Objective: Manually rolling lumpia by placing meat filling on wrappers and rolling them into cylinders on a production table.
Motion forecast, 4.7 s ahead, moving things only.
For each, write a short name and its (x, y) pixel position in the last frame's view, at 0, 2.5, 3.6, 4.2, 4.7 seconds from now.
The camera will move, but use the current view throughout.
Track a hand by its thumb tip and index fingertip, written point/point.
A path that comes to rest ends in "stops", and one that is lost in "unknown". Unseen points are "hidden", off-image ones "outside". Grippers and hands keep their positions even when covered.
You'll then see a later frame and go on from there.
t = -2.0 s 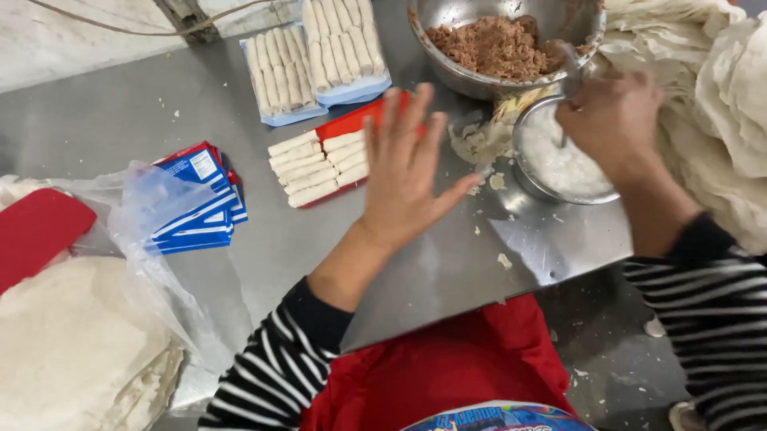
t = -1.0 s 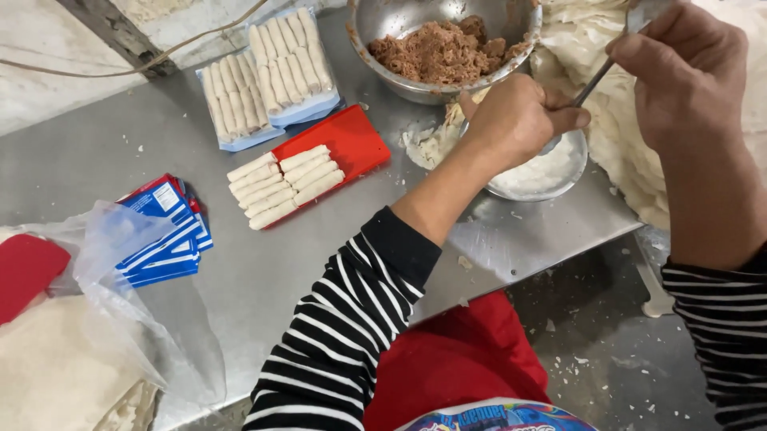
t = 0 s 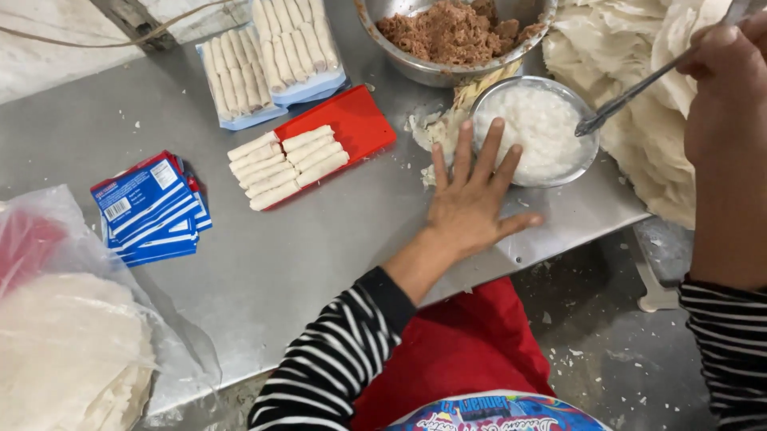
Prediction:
stack of round lumpia wrappers: (69, 353) (29, 379) (275, 229) (335, 239) (331, 261)
left hand: (542, 219)/(517, 143) (116, 356)/(105, 355) (130, 274)/(179, 282) (371, 293)/(358, 269) (377, 311)/(353, 258)
right hand: (707, 50)/(736, 45) (398, 213)/(385, 193) (360, 267)/(347, 281) (405, 220)/(375, 226) (398, 248)/(398, 243)

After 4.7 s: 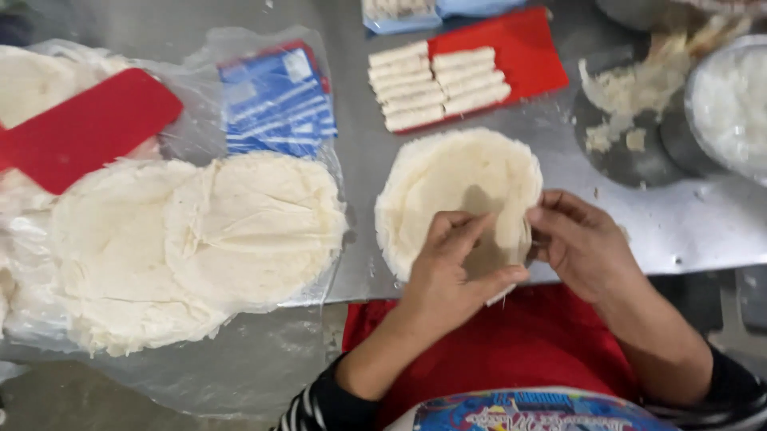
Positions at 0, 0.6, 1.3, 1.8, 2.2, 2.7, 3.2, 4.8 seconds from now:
stack of round lumpia wrappers: (458, 210) (465, 208) (320, 228) (223, 216) stops
thin lumpia wrapper: hidden hidden hidden (487, 194) (488, 193) (490, 203) (482, 223) (644, 134)
left hand: (519, 276)/(493, 212) (492, 220)/(497, 211) (237, 194)/(231, 187) (454, 233)/(421, 202) (448, 226)/(439, 205) (458, 230)/(442, 192) (471, 221)/(475, 213) (251, 297)/(266, 280)
right hand: (532, 214)/(532, 209) (510, 207)/(516, 195) unknown

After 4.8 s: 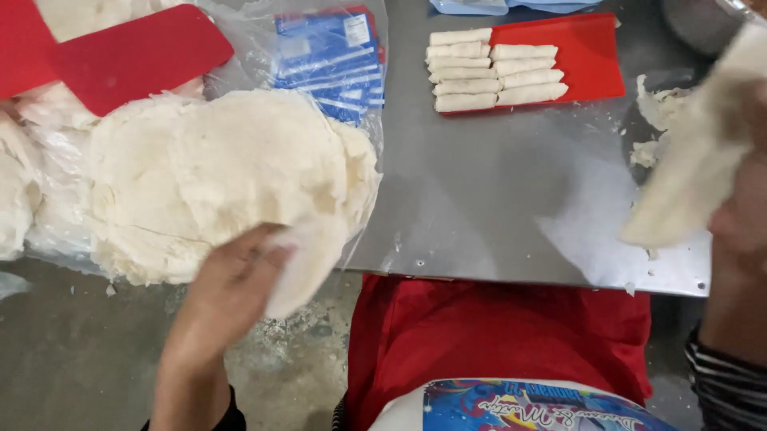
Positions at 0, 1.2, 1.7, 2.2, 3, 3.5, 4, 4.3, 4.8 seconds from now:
thin lumpia wrapper: (306, 257) (518, 182) (518, 180) (518, 182) (526, 189) (534, 189) (528, 201) (548, 205) (550, 223)
left hand: (287, 239)/(298, 229) (536, 233)/(549, 204) (536, 259)/(541, 215) (523, 271)/(528, 216) (537, 257)/(555, 231) (550, 244)/(561, 222) (573, 249)/(565, 222) (569, 206)/(582, 192) (576, 226)/(568, 183)
right hand: (723, 116)/(727, 97) (553, 243)/(539, 239) (565, 237)/(555, 238) (571, 233)/(565, 241) (566, 250)/(567, 231) (573, 251)/(581, 236) (589, 254)/(579, 242) (610, 245)/(601, 229) (602, 234)/(585, 217)

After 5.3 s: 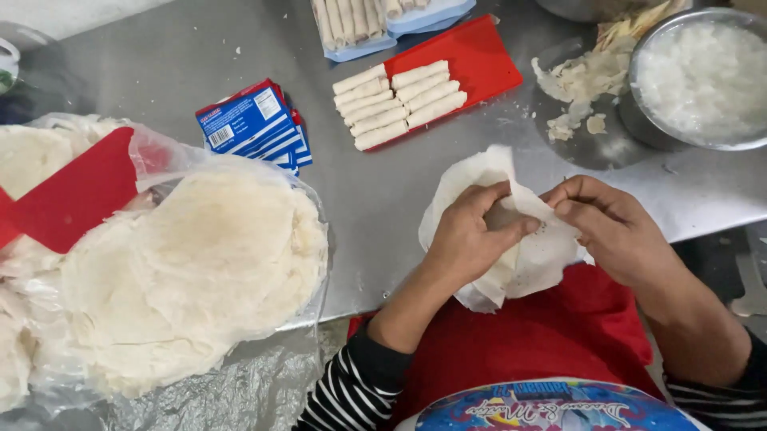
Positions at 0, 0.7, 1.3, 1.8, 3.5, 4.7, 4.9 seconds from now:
thin lumpia wrapper: (509, 227) (499, 223) (516, 218) (513, 182) (578, 95) (461, 212) (465, 216)
left hand: (536, 223)/(506, 184) (483, 186)/(490, 190) (477, 202)/(477, 189) (502, 189)/(510, 178) (244, 237)/(200, 228) (431, 256)/(429, 241) (428, 258)/(425, 244)
right hand: (558, 203)/(547, 209) (537, 202)/(540, 204) (540, 186)/(531, 191) (529, 213)/(529, 195) (614, 125)/(593, 92) (485, 239)/(477, 182) (445, 236)/(434, 179)

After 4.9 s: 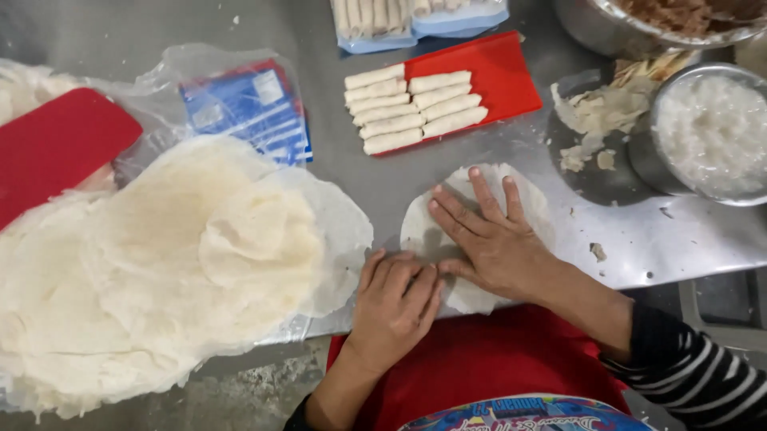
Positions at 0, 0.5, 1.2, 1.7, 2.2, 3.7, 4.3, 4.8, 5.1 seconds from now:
metal fork: (741, 20) (741, 20) outside (548, 245) (564, 243) hidden hidden hidden hidden
thin lumpia wrapper: (477, 237) (481, 237) (481, 237) (481, 237) (481, 237) (483, 234) (494, 206) (471, 269) (486, 263)
left hand: (438, 280)/(436, 264) (441, 281)/(440, 266) (438, 275)/(438, 263) (493, 277)/(491, 248) (489, 289)/(479, 244) (441, 254)/(445, 246) (419, 218)/(432, 211) (407, 294)/(428, 277) (483, 299)/(497, 279)
right hand: (449, 254)/(444, 192) outside/(763, 63) outside (611, 235)/(558, 218) (620, 239)/(572, 219) (516, 252)/(509, 237) (569, 204)/(563, 207) (521, 289)/(498, 281) (520, 295)/(526, 251)

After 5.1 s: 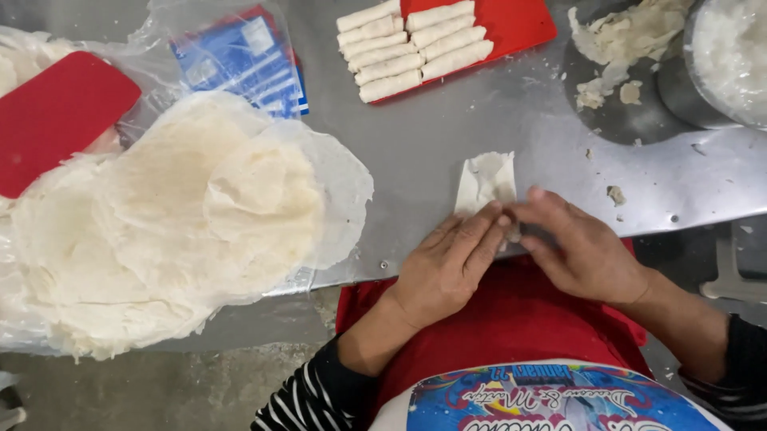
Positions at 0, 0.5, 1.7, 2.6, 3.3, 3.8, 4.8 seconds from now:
thin lumpia wrapper: (488, 204) (475, 205) (492, 178) (458, 4) (421, 10) (430, 14) (422, 4)
thin lumpia wrapper: (300, 195) (300, 195) (300, 195) (300, 195) (300, 195) (300, 195) (302, 178)
left hand: (487, 243)/(500, 221) (502, 254)/(502, 226) (483, 205)/(477, 171) (413, 74)/(393, 24) (447, 87)/(384, 9) (443, 90)/(373, 20) (346, 205)/(334, 198)
right hand: (528, 238)/(531, 189) (485, 219)/(450, 170) (502, 187)/(510, 176) (501, 3)/outside (433, 25)/(419, 15) (439, 16)/(432, 3) (495, 120)/(486, 100)

